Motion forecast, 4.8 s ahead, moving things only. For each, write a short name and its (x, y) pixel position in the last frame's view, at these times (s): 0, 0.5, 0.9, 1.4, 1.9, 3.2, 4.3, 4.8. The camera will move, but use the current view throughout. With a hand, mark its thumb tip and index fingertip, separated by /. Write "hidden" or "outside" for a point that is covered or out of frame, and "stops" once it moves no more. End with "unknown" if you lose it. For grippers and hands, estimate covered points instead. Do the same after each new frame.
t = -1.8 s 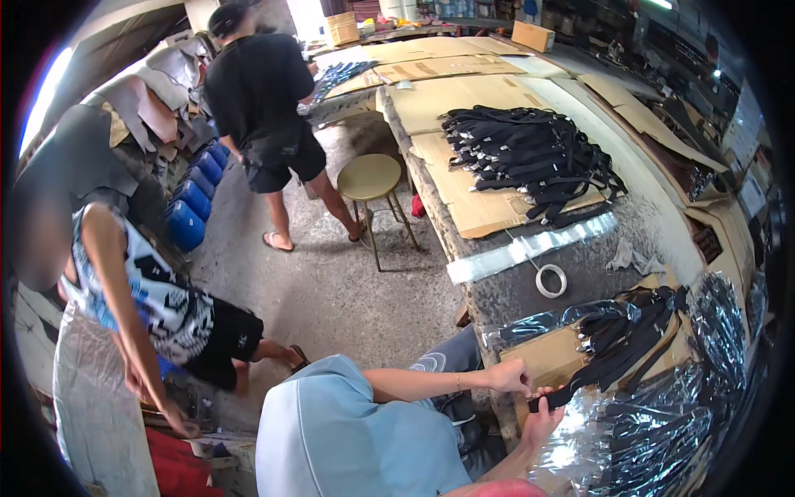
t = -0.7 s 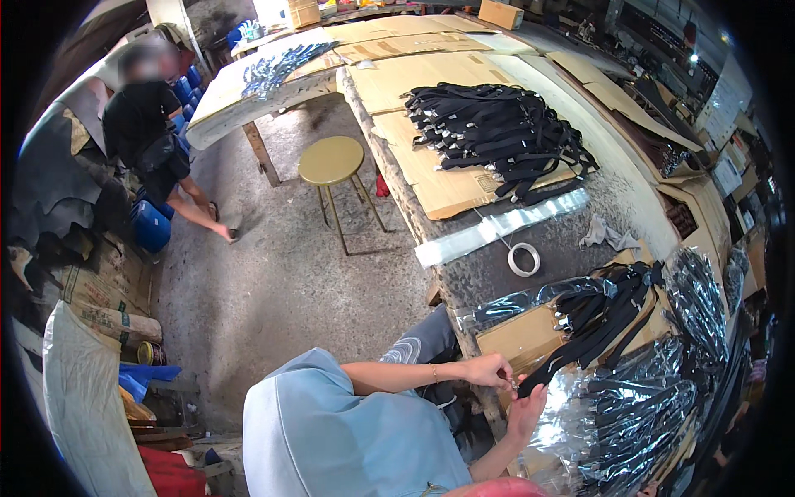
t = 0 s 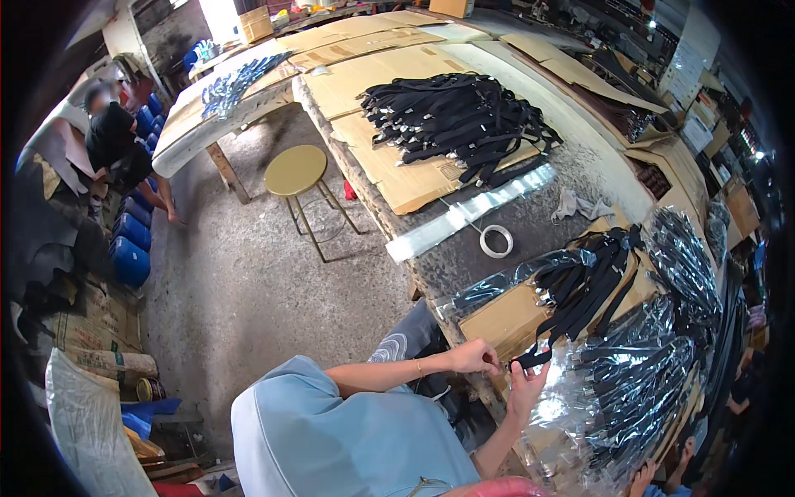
long clear plastic sleeve: (478, 294) (486, 286) (482, 295) (496, 292) (489, 293) (502, 284) (483, 293) (478, 294)
left hand: (495, 372)/(495, 368) (496, 375)/(496, 369) (490, 379)/(488, 377) (499, 363)/(498, 358) (497, 371)/(495, 367) (492, 366)/(489, 364) (519, 352)/(521, 328) (522, 354)/(522, 336)
right hand: (515, 363)/(544, 349) (516, 365)/(541, 352) (506, 374)/(528, 360) (528, 370)/(529, 362) (515, 368)/(516, 367) (512, 347)/(507, 347) (538, 342)/(526, 335) (545, 336)/(533, 331)

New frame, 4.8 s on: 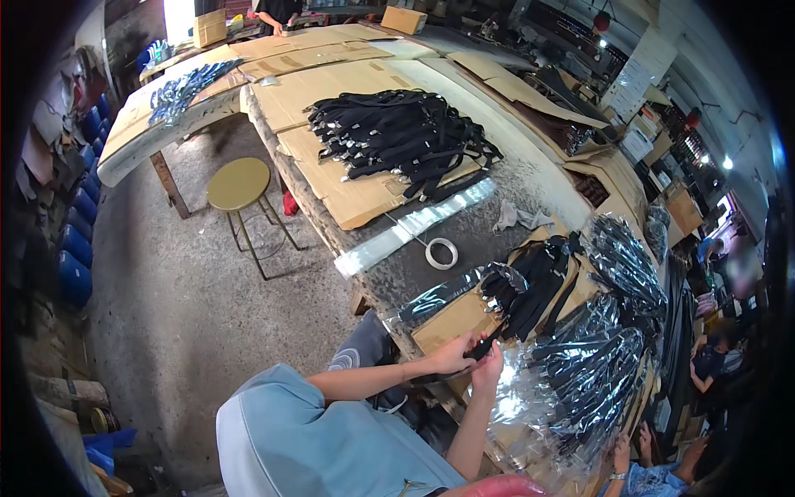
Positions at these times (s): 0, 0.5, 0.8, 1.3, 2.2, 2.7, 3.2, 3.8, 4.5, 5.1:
black suspender strap with metal clips: (512, 321) (495, 328) (495, 329) (484, 334) (495, 330) (498, 333) (562, 340) (606, 383) (590, 378) hidden
long clear plastic sleeve: (425, 304) (428, 302) (422, 301) (440, 298) (451, 292) (431, 302) (481, 339) (579, 399) (575, 392) hidden
left hand: (474, 358)/(472, 340) (485, 350)/(476, 338) (481, 353)/(472, 343) (476, 343)/(468, 332) (490, 330)/(477, 327) (494, 320)/(505, 308) (552, 332)/(556, 325) (499, 333)/(495, 329) (494, 341)/(489, 333) (495, 329)/(494, 324)
right hand: (494, 339)/(482, 335) (494, 341)/(483, 336) (492, 333)/(486, 330) (485, 334)/(482, 337) (508, 328)/(507, 331) (495, 341)/(505, 333) (555, 342)/(566, 326) (656, 369)/(685, 355) (638, 327)/(648, 324) (515, 337)/(530, 337)

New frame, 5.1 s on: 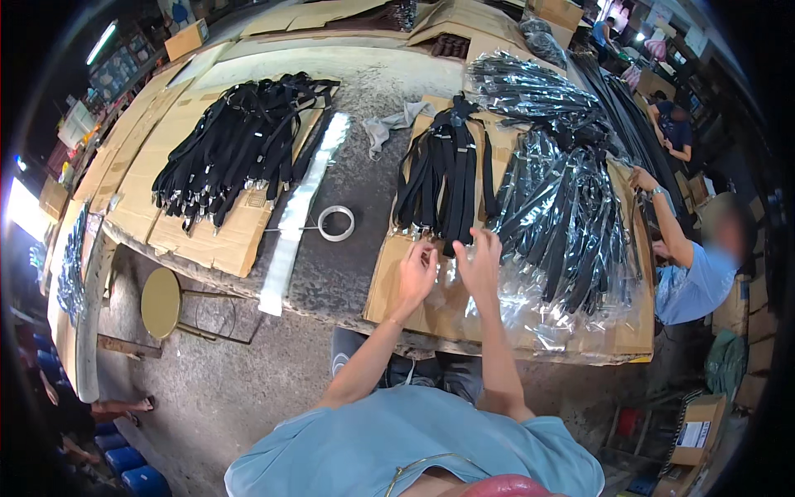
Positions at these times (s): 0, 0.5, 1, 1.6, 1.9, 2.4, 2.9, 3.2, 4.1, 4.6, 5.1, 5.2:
black suspender strap with metal clips: hidden hidden hidden hidden hidden hidden hidden (457, 192) (436, 226) stops
left hand: (437, 251)/(434, 247) (416, 283)/(412, 282) (416, 289)/(412, 287) (423, 291)/(415, 286) (430, 283)/(422, 278) (419, 286)/(416, 283) (428, 278)/(422, 271) (405, 236)/(389, 221) (386, 284)/(387, 276) (289, 241)/(274, 231) (301, 202)/(282, 176) (288, 205)/(266, 180)
right hand: (462, 246)/(478, 234) (563, 250)/(574, 244) (567, 163)/(584, 155) (563, 159)/(574, 145) (491, 252)/(491, 237) outside (430, 317)/(433, 295) (440, 246)/(459, 244) (418, 271)/(420, 277) (419, 275)/(423, 282) stops

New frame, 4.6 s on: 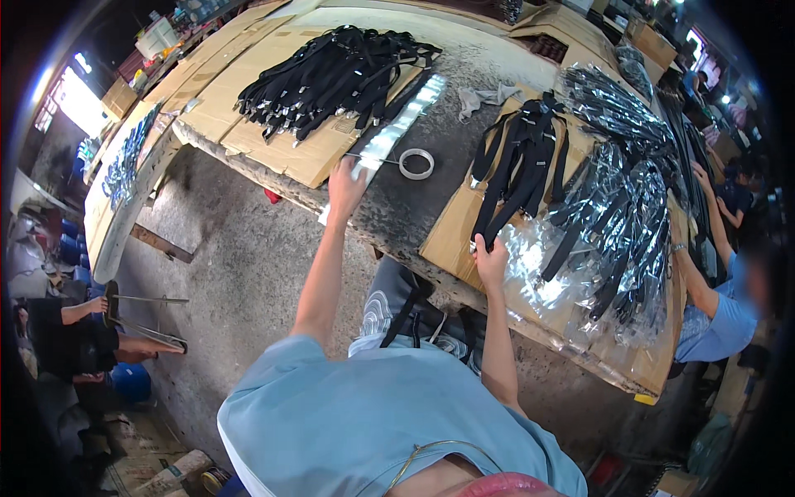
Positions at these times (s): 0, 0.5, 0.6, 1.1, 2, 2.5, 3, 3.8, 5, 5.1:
long clear plastic sleeve: hidden hidden hidden (373, 158) (386, 149) (374, 139) (235, 66) (417, 310) (456, 267) (452, 270)
left hand: (366, 169)/(356, 156) (386, 141)/(374, 114) (374, 139)/(360, 111) (335, 215)/(316, 191) (374, 209)/(374, 198) (341, 112)/(348, 113) (96, 68)/(92, 67) (457, 261)/(457, 263) (465, 254)/(462, 248) (458, 248)/(457, 244)
right hand: (478, 234)/(480, 243) (479, 239)/(481, 246) (478, 238)/(481, 247) (479, 239)/(481, 246) (478, 239)/(481, 245) (477, 237)/(481, 244) (474, 237)/(482, 238) (454, 284)/(450, 282) (462, 268)/(458, 268) (460, 265)/(457, 265)

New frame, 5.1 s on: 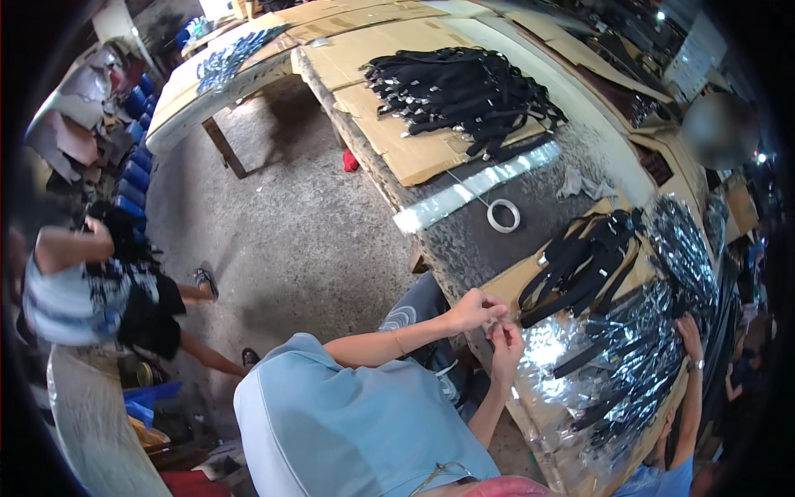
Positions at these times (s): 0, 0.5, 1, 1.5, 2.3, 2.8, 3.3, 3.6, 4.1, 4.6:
long clear plastic sleeve: (489, 326) (496, 309) (507, 315) (509, 317) (510, 315) (508, 325) (509, 324) (508, 320) (498, 312) (487, 304)
left hand: (506, 311)/(506, 307) (499, 300)/(496, 299) (506, 312)/(503, 311) (507, 315)/(506, 312) (506, 320)/(503, 315) (506, 325)/(506, 320) (507, 326)/(506, 321) (509, 325)/(506, 320) (495, 318)/(493, 317) (494, 304)/(486, 303)
right hand: (497, 325)/(494, 323) (532, 309)/(540, 315) (534, 305)/(529, 308) (531, 307)/(529, 310) (524, 311)/(528, 305) (521, 314)/(525, 307) (522, 316)/(526, 310) (523, 317)/(526, 310) (508, 311)/(515, 306) (505, 299)/(505, 297)

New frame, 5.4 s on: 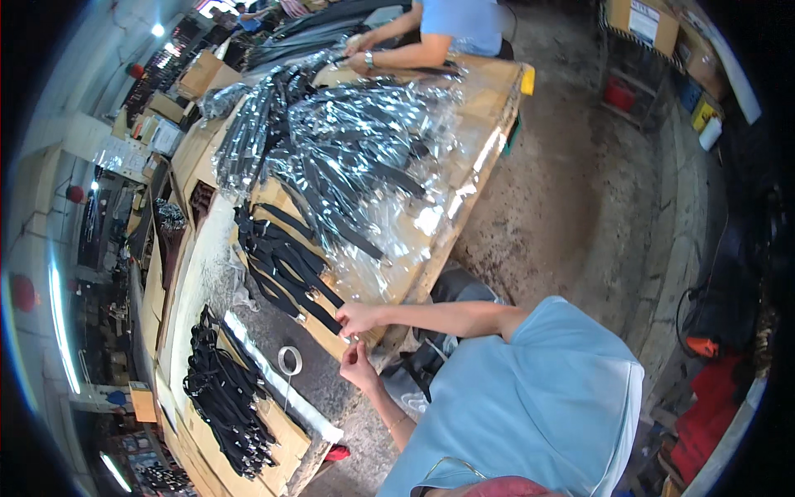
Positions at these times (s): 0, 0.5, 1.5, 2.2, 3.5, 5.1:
black suspender strap with metal clips: (302, 283) (301, 290) (302, 294) (304, 299) (294, 303) (297, 306)
right hand: (342, 337)/(343, 332) (351, 341)/(355, 331) (357, 329)/(355, 326) (342, 325)/(344, 326) (318, 322)/(326, 322) (322, 328)/(320, 320)

